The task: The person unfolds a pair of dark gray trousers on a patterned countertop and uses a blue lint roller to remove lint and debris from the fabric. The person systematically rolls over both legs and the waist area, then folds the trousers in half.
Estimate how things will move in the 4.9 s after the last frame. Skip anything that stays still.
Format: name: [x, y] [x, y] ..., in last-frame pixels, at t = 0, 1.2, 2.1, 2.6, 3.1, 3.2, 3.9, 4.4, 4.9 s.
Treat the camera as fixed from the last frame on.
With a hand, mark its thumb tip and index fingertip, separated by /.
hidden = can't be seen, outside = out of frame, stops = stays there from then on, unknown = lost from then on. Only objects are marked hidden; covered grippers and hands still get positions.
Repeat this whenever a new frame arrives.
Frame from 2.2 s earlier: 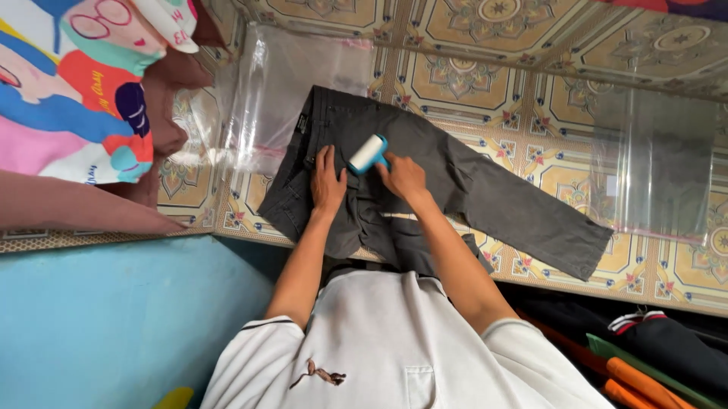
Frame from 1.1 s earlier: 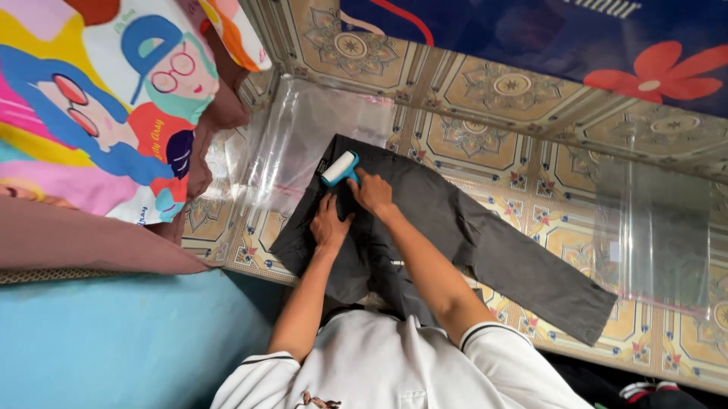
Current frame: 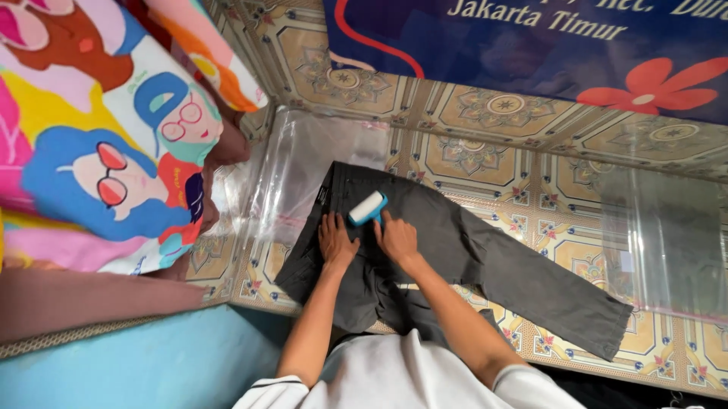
dark gray trousers: [387, 267] [387, 267] [387, 267] [408, 223] [412, 192] [410, 192] [416, 196] [420, 201] [430, 215]
blue lint roller: [369, 210] [426, 218] [493, 252] [480, 230] [474, 247] [484, 257] [505, 248] [534, 235] [529, 267]
left hand: [356, 240]/[339, 216] [356, 237]/[339, 214] [427, 236]/[418, 217] [411, 199]/[413, 200] [464, 285]/[460, 264] [459, 325]/[460, 288] [456, 287]/[443, 266] [432, 238]/[432, 237] [414, 262]/[410, 272]
right hand: [375, 224]/[383, 218] [427, 235]/[435, 237] [486, 276]/[499, 268] [482, 255]/[495, 236] [481, 269]/[487, 260] [489, 281]/[496, 273] [510, 285]/[519, 271] [523, 267]/[544, 264] [536, 302]/[545, 292]

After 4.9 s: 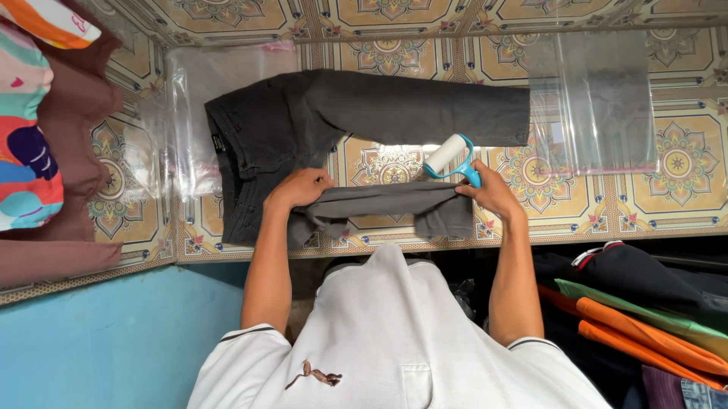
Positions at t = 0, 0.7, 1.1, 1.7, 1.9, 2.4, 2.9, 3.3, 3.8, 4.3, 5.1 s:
blue lint roller: [450, 158] [426, 158] [419, 153] [445, 185] [440, 160] [445, 181] [434, 159] [415, 146] [420, 179] [410, 174] [406, 177]
left hand: [327, 178]/[328, 189] [380, 182]/[371, 159] [367, 173]/[347, 139] [399, 197]/[400, 172] [398, 194]/[400, 172] [392, 191]/[399, 172] [392, 193]/[399, 174] [392, 195]/[395, 174] [379, 190]/[391, 177] [381, 192]/[380, 172] [368, 188]/[366, 160]
right hand: [461, 191]/[469, 179] [423, 185]/[434, 177] [414, 177]/[430, 160] [448, 201]/[453, 202] [443, 175]/[453, 169] [447, 197]/[455, 192] [434, 174]/[437, 165] [416, 160]/[417, 149] [423, 191]/[421, 181] [410, 186]/[409, 174] [407, 189]/[408, 177]

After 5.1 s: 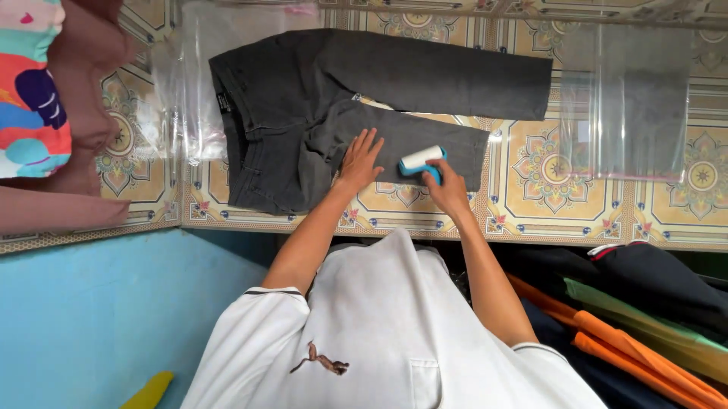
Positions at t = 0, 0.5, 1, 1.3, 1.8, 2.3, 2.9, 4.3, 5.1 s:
blue lint roller: [423, 162] [428, 170] [421, 151] [422, 148] [420, 161] [411, 140] [421, 133] [423, 141] [431, 175]
left hand: [381, 169]/[381, 141] [389, 172]/[384, 139] [376, 167]/[382, 145] [381, 163]/[377, 139] [382, 165]/[373, 135] [395, 169]/[381, 138] [406, 167]/[401, 148] [365, 184]/[390, 165] [391, 180]/[382, 137]
right hand: [423, 175]/[425, 163] [430, 182]/[433, 170] [420, 169]/[422, 154] [420, 165]/[425, 146] [422, 182]/[430, 166] [410, 162]/[418, 155] [421, 155]/[430, 149] [430, 162]/[438, 148] [439, 195]/[445, 187]

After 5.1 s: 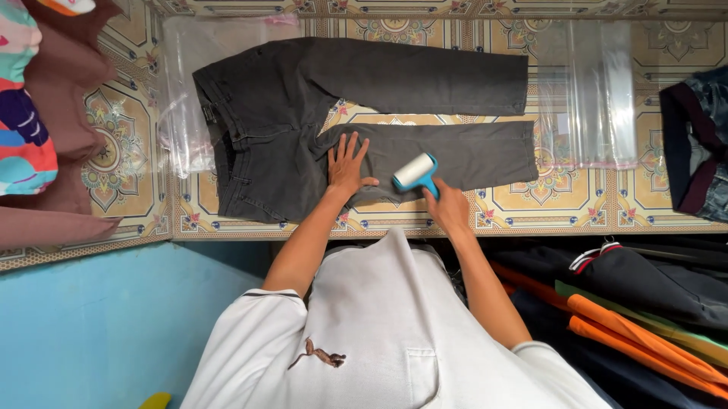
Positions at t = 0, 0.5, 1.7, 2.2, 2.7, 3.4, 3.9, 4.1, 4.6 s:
blue lint roller: [416, 174] [384, 129] [391, 148] [404, 134] [407, 170] [386, 151] [372, 139] [366, 130] [369, 154]
left hand: [378, 182]/[367, 140] [377, 188]/[360, 148] [375, 182]/[358, 145] [387, 178]/[378, 128] [374, 188]/[355, 156] [373, 191]/[355, 156] [357, 175]/[351, 156] [358, 181]/[349, 156] [345, 169]/[337, 143]
right hand: [425, 193]/[430, 185] [391, 146]/[397, 141] [402, 169]/[408, 156] [409, 154]/[417, 151] [411, 190]/[416, 192] [387, 169]/[394, 172] [376, 157]/[380, 167] [368, 147]/[375, 157] [373, 170]/[383, 177]

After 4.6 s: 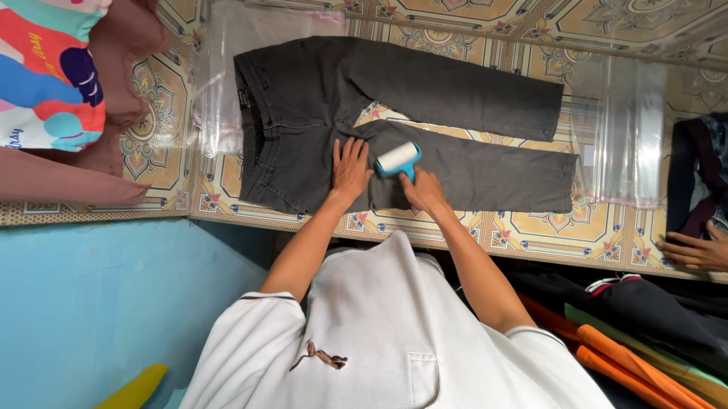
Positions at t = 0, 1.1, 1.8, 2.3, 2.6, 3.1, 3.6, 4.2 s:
blue lint roller: [398, 160] [376, 138] [351, 144] [382, 186] [394, 137] [437, 146] [380, 144] [365, 136]
left hand: [371, 171]/[366, 145] [364, 199]/[358, 174] [339, 190]/[331, 165] [343, 193]/[339, 171] [372, 213]/[368, 175] [404, 199]/[400, 169] [373, 180]/[346, 145] [352, 180]/[335, 142]
right hand: [401, 177]/[408, 185] [379, 155]/[385, 163] [353, 162]/[361, 169] [390, 205]/[399, 212] [391, 168]/[403, 155] [444, 168]/[458, 153] [383, 161]/[394, 163] [368, 152]/[379, 150]

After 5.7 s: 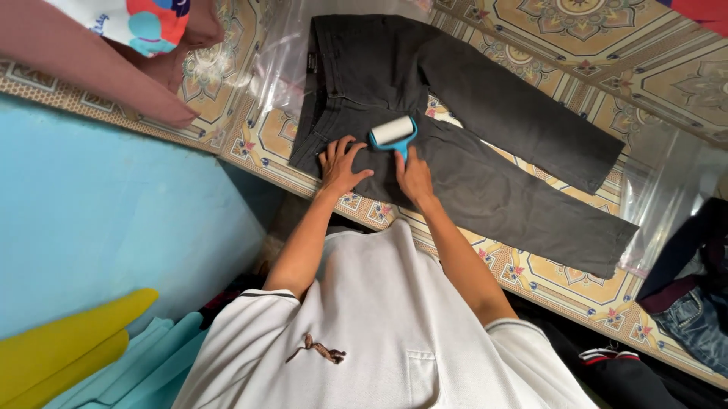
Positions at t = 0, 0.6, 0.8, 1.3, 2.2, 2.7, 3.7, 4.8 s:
blue lint roller: [394, 134] [374, 113] [378, 138] [364, 125] [334, 121] [382, 171] [316, 150] [385, 128]
left hand: [371, 172]/[364, 147] [366, 170]/[355, 143] [354, 176]/[343, 149] [351, 173]/[342, 148] [322, 165]/[309, 142] [320, 165]/[307, 144] [301, 155]/[304, 151] [327, 147]/[325, 128]
right hand: [397, 152]/[406, 154] [374, 127]/[384, 128] [383, 151]/[391, 151] [368, 140]/[378, 137] [341, 132]/[354, 127] [390, 180]/[401, 181] [322, 158]/[336, 161] [388, 142]/[404, 145]

